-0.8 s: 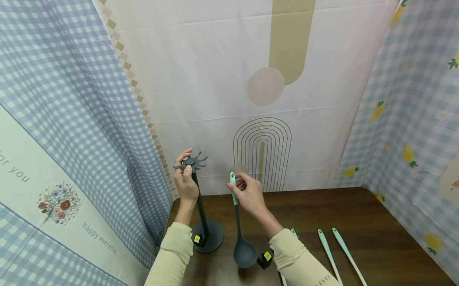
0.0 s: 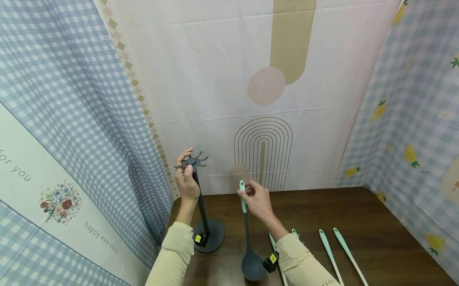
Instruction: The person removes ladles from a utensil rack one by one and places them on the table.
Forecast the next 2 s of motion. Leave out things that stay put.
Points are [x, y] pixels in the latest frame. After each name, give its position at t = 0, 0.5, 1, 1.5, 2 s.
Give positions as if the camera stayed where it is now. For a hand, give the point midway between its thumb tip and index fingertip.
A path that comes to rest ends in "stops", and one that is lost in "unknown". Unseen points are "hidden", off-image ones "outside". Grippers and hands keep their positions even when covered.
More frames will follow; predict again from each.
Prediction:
dark gray ladle with mint handle tip: [247, 234] [251, 242] [252, 250] [255, 256] [256, 261]
right hand: [241, 190] [243, 197] [245, 206] [249, 213] [249, 220]

